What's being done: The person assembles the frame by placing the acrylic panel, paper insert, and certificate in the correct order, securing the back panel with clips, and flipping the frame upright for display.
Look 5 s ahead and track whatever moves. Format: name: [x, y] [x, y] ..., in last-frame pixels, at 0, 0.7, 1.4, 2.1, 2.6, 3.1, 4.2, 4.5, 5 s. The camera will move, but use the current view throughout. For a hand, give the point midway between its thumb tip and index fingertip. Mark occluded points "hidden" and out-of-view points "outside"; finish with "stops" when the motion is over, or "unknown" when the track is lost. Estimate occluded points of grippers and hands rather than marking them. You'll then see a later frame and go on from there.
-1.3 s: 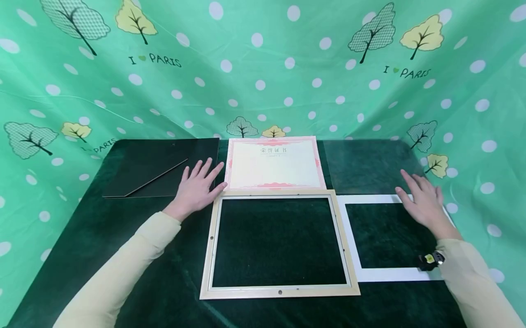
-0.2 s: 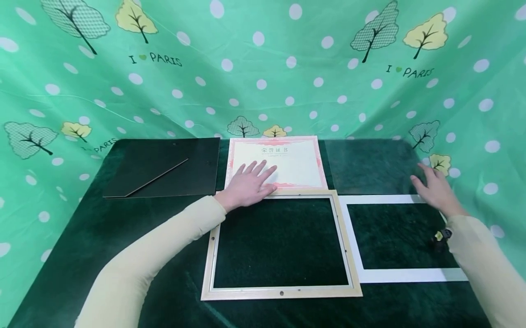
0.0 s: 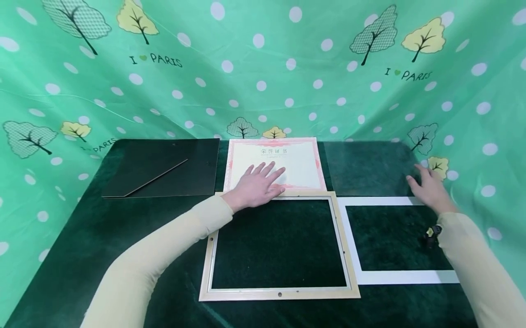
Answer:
clear acrylic panel: [375, 168] [375, 168] [375, 168] [373, 167] [377, 168] [376, 168] [371, 174] [363, 174] [340, 180]
left hand: [281, 179] [326, 175] [352, 173] [349, 159] [340, 157] [331, 159] [319, 165] [309, 166] [285, 172]
right hand: [414, 169] [409, 170] [409, 169] [409, 167] [421, 162] [425, 165] [423, 173] [414, 175] [393, 179]

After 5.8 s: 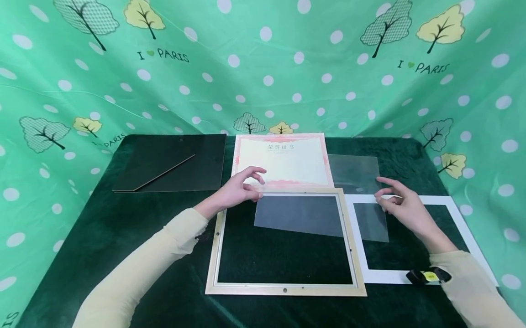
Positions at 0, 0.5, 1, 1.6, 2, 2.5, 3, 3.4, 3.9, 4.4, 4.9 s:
clear acrylic panel: [319, 192] [309, 202] [301, 207] [289, 212] [286, 218] [284, 229] [284, 234] stops
left hand: [261, 183] [249, 194] [240, 197] [228, 201] [224, 208] [220, 220] [219, 225] stops
right hand: [379, 188] [369, 194] [358, 198] [348, 203] [344, 210] [340, 221] [339, 226] stops

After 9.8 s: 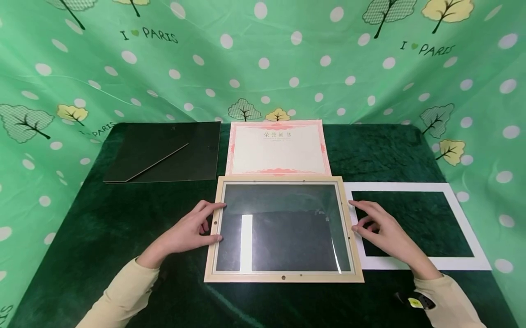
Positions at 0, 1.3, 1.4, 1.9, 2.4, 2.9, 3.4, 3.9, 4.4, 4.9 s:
white paper mat border: [402, 222] [402, 222] [402, 222] [402, 222] [402, 222] [404, 223] [408, 221] [415, 219] [425, 215] [432, 206]
left hand: [219, 224] [240, 211] [247, 212] [273, 213] [291, 208] [310, 210] [324, 211] [339, 213] [347, 207] [355, 191]
right hand: [352, 216] [405, 204] [410, 203] [438, 204] [454, 208] [454, 209] [456, 205] [473, 205] [499, 202] [515, 197]

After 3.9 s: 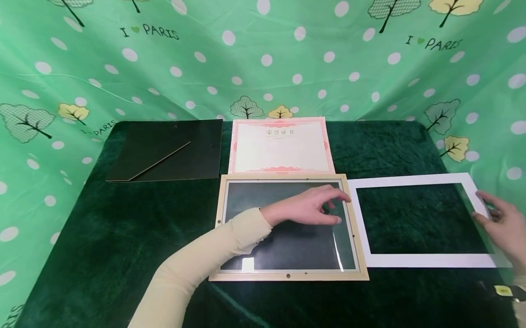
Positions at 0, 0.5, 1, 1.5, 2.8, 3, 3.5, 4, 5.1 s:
white paper mat border: [421, 218] [431, 213] [438, 204] [440, 201] [389, 197] [382, 197] [364, 202] [351, 205] [331, 206]
left hand: [344, 212] [352, 205] [360, 190] [369, 188] [330, 181] [323, 180] [305, 184] [291, 188] [270, 192]
right hand: [479, 202] [506, 199] [523, 195] unknown

